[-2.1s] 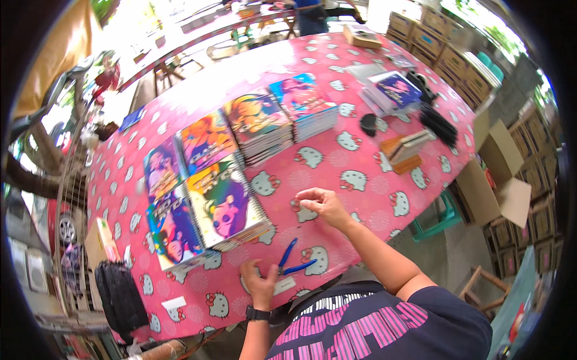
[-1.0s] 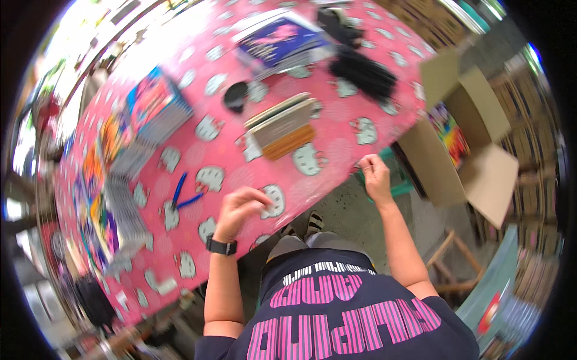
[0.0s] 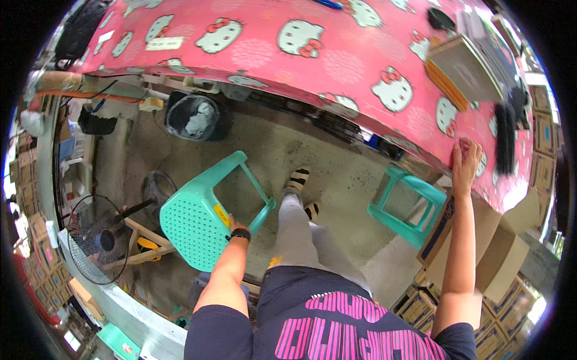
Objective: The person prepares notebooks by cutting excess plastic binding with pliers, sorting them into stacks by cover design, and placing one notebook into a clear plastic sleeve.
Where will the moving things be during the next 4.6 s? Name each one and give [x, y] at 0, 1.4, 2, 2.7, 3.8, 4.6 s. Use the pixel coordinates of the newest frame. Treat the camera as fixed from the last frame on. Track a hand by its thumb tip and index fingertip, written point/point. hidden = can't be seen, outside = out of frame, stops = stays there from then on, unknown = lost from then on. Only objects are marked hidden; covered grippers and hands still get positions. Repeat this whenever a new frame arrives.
green plastic stool: [212, 214] [340, 178] [349, 177] [349, 177] [349, 177] hidden
wooden binding stand: [460, 72] [460, 72] [460, 72] [460, 72] [460, 72] [453, 85]
left hand: [245, 235]/[241, 232] [345, 187]/[342, 162] [456, 152]/[461, 151] [431, 126]/[431, 117] [430, 114]/[432, 100] [441, 39]/[444, 54]
right hand: [456, 148]/[466, 141] [429, 160]/[451, 135] [477, 245]/[478, 242] [456, 237]/[464, 224] [459, 236]/[460, 235] [467, 124]/[475, 118]

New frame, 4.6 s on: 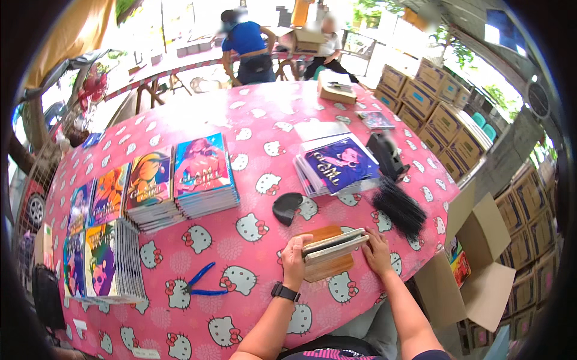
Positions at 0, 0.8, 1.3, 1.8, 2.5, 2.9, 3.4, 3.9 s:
wooden binding stand: [331, 251] [331, 271] [329, 270] [333, 278] [331, 284] stops
stack of purple Glam Girl notebooks: [336, 168] [336, 168] [336, 168] [333, 166] [321, 169] [325, 170] [311, 186] [312, 208]
purple Glam Girl notebook: [340, 163] [340, 163] [340, 163] [337, 161] [323, 165] [326, 165] [314, 183] [311, 204]
small black rounded object: [287, 207] [287, 207] [287, 207] [287, 207] [268, 191] [246, 218] stops
left hand: [297, 234]/[308, 235] [316, 283]/[321, 260] [318, 281]/[317, 263] [320, 303]/[315, 276] [276, 199]/[271, 196] [293, 179]/[299, 175] [278, 197]/[285, 190] [267, 213]/[270, 209]
right hand: [363, 245]/[365, 233] [320, 227]/[313, 213] [305, 225]/[298, 212] [350, 178]/[344, 165] [361, 157]/[351, 163] [365, 160]/[352, 161] [353, 178]/[345, 172] [349, 196]/[351, 187]

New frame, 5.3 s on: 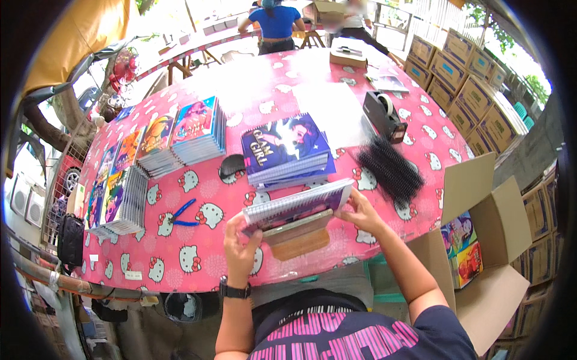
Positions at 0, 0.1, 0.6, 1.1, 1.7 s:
blue-handled pliers: [181, 217] [181, 217] [188, 220] [299, 237] [340, 215]
purple Glam Girl notebook: [298, 205] [292, 216] [289, 222] [286, 222] [282, 222]
left hand: [260, 234]/[249, 216] [261, 237]/[245, 215] [185, 220]/[178, 212] [289, 219]/[293, 202] [238, 226]/[236, 213]
right hand: [335, 216]/[334, 189] [330, 225]/[330, 187] [348, 212]/[342, 206] [322, 220]/[314, 192] [348, 200]/[350, 188]

